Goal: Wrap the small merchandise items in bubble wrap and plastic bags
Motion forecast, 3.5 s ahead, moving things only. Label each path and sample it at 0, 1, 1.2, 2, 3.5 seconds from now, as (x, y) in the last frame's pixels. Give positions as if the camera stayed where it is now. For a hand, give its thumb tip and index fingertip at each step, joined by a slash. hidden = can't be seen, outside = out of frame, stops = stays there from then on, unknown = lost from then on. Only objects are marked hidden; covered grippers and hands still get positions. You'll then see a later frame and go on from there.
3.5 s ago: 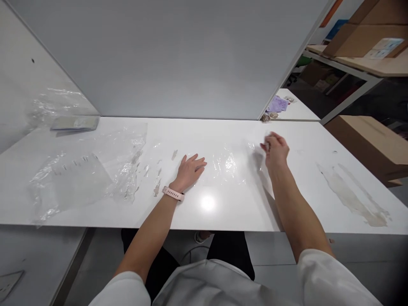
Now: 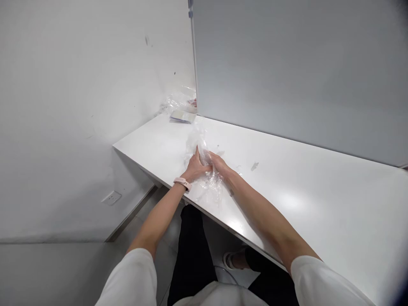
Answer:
large clear plastic wrap: (204, 163) (336, 202) (333, 186) (274, 180) (191, 93)
right hand: (204, 153)/(199, 154) (312, 194)/(317, 170) (315, 184)/(317, 177) (258, 173)/(260, 177) (186, 104)/(184, 97)

